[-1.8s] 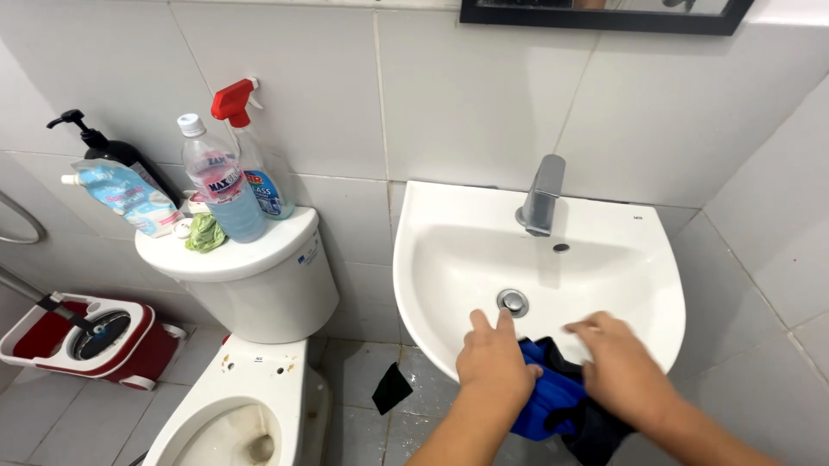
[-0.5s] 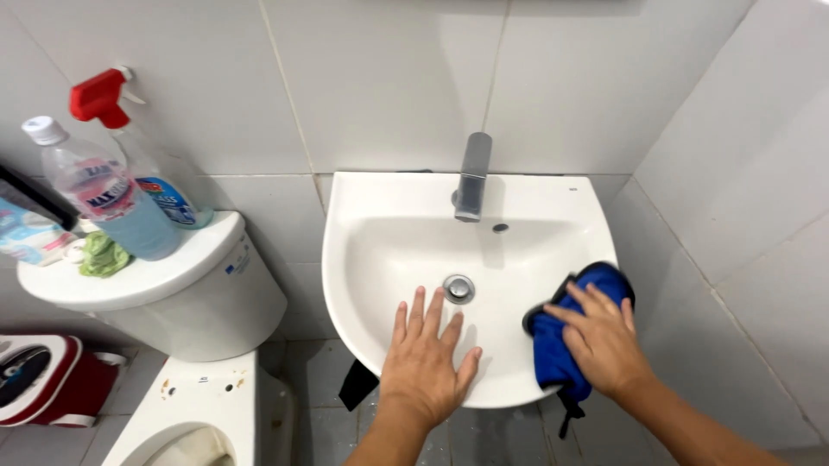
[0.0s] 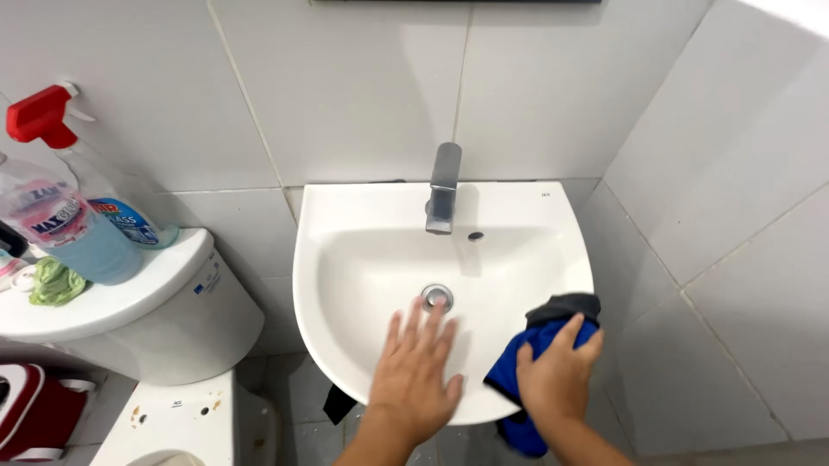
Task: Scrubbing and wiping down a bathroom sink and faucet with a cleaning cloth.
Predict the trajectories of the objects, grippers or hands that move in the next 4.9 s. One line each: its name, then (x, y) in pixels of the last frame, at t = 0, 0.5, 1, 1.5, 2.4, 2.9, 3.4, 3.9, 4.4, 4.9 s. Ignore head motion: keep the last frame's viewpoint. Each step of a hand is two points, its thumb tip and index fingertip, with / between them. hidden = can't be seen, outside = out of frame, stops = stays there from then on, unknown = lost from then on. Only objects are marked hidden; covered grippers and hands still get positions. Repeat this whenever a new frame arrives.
blue and dark gray cleaning cloth: (541, 360) (568, 311) (559, 266) (557, 224) (570, 318) (565, 265) (569, 311) (535, 357) (358, 369) (414, 395)
left hand: (465, 375)/(455, 317) (545, 344)/(534, 290) (552, 366)/(547, 304) (549, 359)/(552, 306) (554, 362)/(549, 297) (552, 359)/(550, 294) (550, 353)/(542, 292) (466, 326)/(450, 277) (350, 302)/(344, 269) (352, 240)/(338, 216)
right hand: (525, 341)/(585, 314) (548, 303)/(600, 266) (548, 255)/(570, 219) (548, 206)/(567, 179) (560, 312)/(608, 280) (561, 254)/(594, 222) (561, 305)/(591, 284) (479, 383)/(498, 349) (281, 374)/(291, 340) (367, 427)/(387, 377)

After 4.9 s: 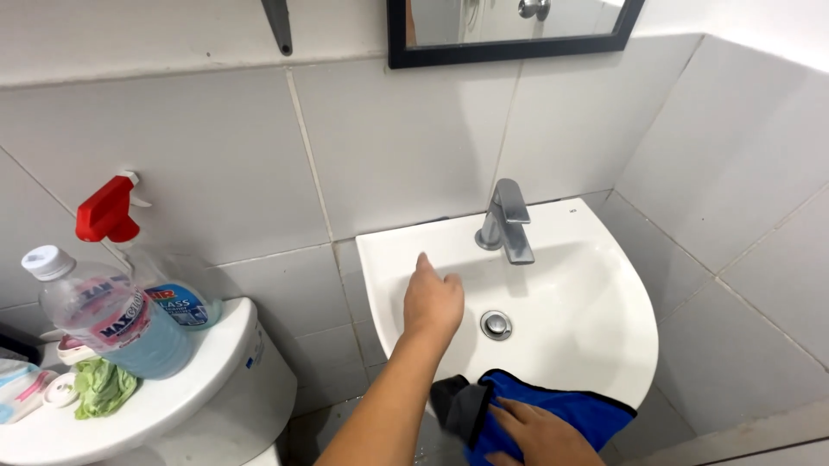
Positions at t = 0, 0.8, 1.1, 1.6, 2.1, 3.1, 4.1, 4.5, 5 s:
blue and dark gray cleaning cloth: (525, 414) (485, 327) (484, 325) (519, 322) (526, 328) (542, 303) (520, 318) (507, 321) (492, 313)
left hand: (449, 277)/(418, 256) (459, 230)/(446, 224) (459, 223)/(432, 225) (528, 219)/(489, 219) (525, 234)/(501, 229) (512, 305)/(507, 309) (494, 260)/(506, 289) (495, 282)/(504, 280) (484, 307)/(469, 308)
right hand: (492, 457)/(487, 403) (467, 290)/(460, 296) (463, 284)/(453, 285) (482, 304)/(485, 301) (493, 296)/(491, 295) (554, 290)/(546, 285) (518, 302)/(512, 307) (481, 278)/(477, 294) (471, 278)/(474, 294)

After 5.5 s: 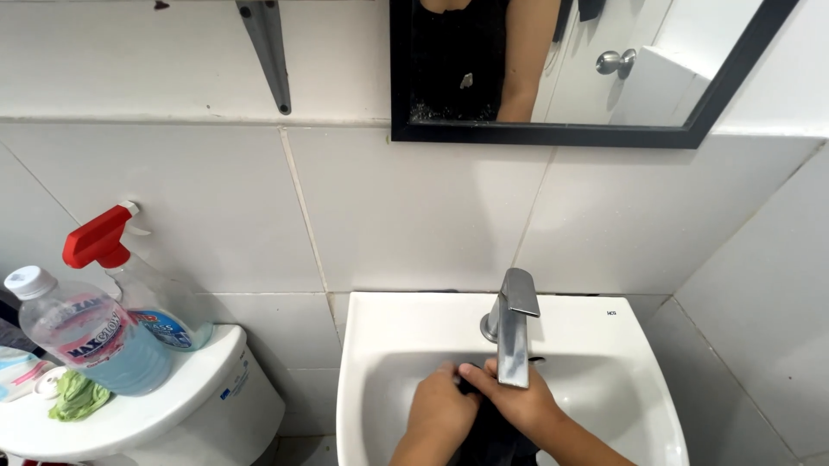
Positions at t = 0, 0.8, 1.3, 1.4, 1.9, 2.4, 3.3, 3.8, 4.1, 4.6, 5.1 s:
blue and dark gray cleaning cloth: (492, 432) (502, 448) (504, 429) (510, 439) (489, 421) (506, 429) (484, 419) (495, 419) (504, 426) (500, 421) (484, 403)
left hand: (474, 387)/(462, 378) (500, 426)/(483, 366) (473, 398)/(466, 372) (496, 388)/(472, 339) (481, 372)/(479, 367) (514, 399)/(496, 383) (470, 351)/(459, 350) (485, 422)/(454, 377) (501, 367)/(489, 360) (502, 415)/(451, 352) (460, 342)/(466, 343)
right hand: (464, 371)/(490, 389) (483, 400)/(480, 384) (501, 377)/(495, 371) (489, 371)/(488, 371) (508, 408)/(498, 393) (526, 402)/(513, 392) (497, 434)/(504, 389) (502, 368)/(493, 365) (500, 403)/(499, 389) (486, 391)/(489, 374) (509, 401)/(504, 390)

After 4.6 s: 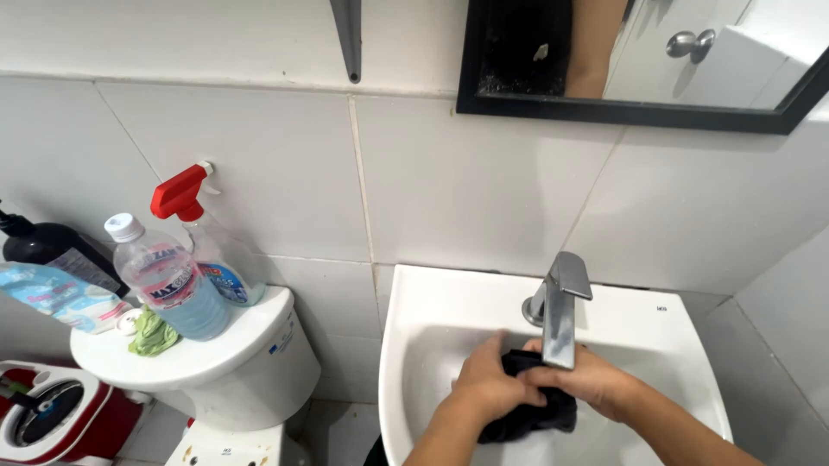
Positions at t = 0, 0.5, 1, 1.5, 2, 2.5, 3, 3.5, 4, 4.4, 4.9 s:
blue and dark gray cleaning cloth: (534, 404) (518, 385) (533, 411) (515, 387) (548, 397) (529, 406) (521, 398) (545, 399) (539, 379) (540, 399) (519, 417)
left hand: (538, 398)/(488, 333) (500, 323)/(505, 325) (542, 383)/(526, 353) (501, 360)/(485, 343) (533, 390)/(495, 359) (541, 366)/(526, 360) (500, 406)/(479, 386) (526, 362)/(528, 362) (562, 364)/(536, 338) (538, 362)/(532, 353) (496, 352)/(495, 371)
right hand: (523, 372)/(525, 358) (543, 386)/(538, 376) (547, 396)/(534, 372) (558, 361)/(542, 358) (574, 328)/(546, 351) (533, 360)/(530, 364) (526, 363)/(523, 370) (585, 357)/(565, 377) (546, 358)/(512, 367) (540, 360)/(507, 383) (519, 354)/(516, 381)

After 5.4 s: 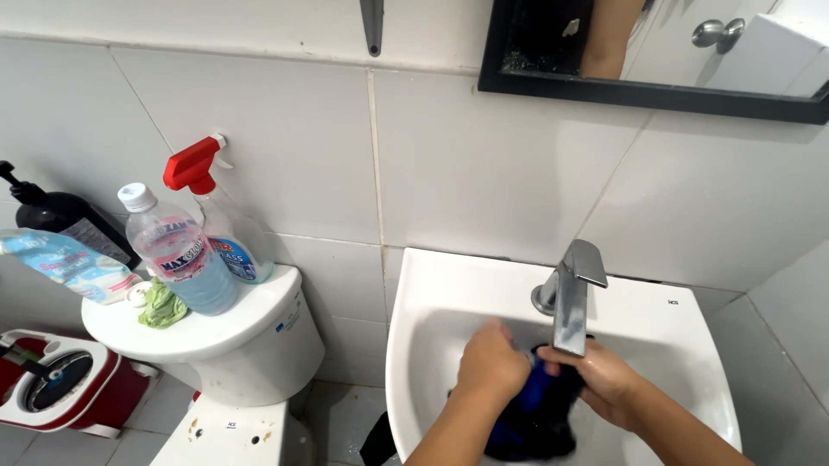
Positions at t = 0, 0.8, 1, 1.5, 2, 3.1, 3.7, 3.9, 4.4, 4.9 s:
blue and dark gray cleaning cloth: (536, 406) (552, 415) (551, 406) (557, 402) (553, 414) (561, 379) (553, 392) (554, 392) (545, 396) (560, 404)
left hand: (517, 355)/(505, 345) (563, 374)/(569, 344) (538, 375)/(532, 352) (578, 361)/(546, 357) (573, 356)/(563, 347) (548, 385)/(530, 371) (535, 333)/(557, 349) (526, 325)/(555, 351) (535, 340)/(504, 335) (546, 345)/(533, 338)
right hand: (548, 351)/(557, 367) (563, 381)/(558, 362) (580, 366)/(575, 362) (584, 338)/(569, 352) (544, 377)/(545, 376) (631, 343)/(610, 345) (564, 388)/(527, 395) (552, 376)/(516, 389) (543, 343)/(509, 360) (545, 376)/(526, 401)

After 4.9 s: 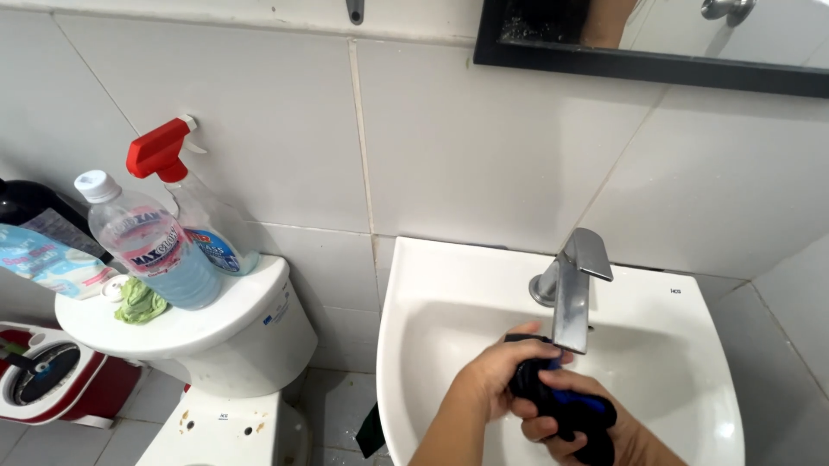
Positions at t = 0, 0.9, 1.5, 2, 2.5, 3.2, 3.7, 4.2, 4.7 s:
blue and dark gray cleaning cloth: (560, 399) (548, 391) (531, 381) (552, 393) (574, 393) (541, 401) (555, 395) (564, 384) (561, 412)
left hand: (546, 337)/(532, 328) (522, 311)/(512, 319) (536, 371)/(519, 353) (540, 374)/(532, 358) (575, 391)/(530, 356) (559, 379)/(563, 335) (549, 357)/(528, 334) (556, 381)/(532, 370) (570, 356)/(555, 350)
right hand: (545, 370)/(525, 396) (526, 363)/(528, 353) (552, 358)/(535, 340) (549, 396)/(543, 360) (559, 356)/(557, 349) (559, 385)/(550, 359) (578, 371)/(559, 342) (603, 326)/(576, 342) (570, 362)/(568, 359)

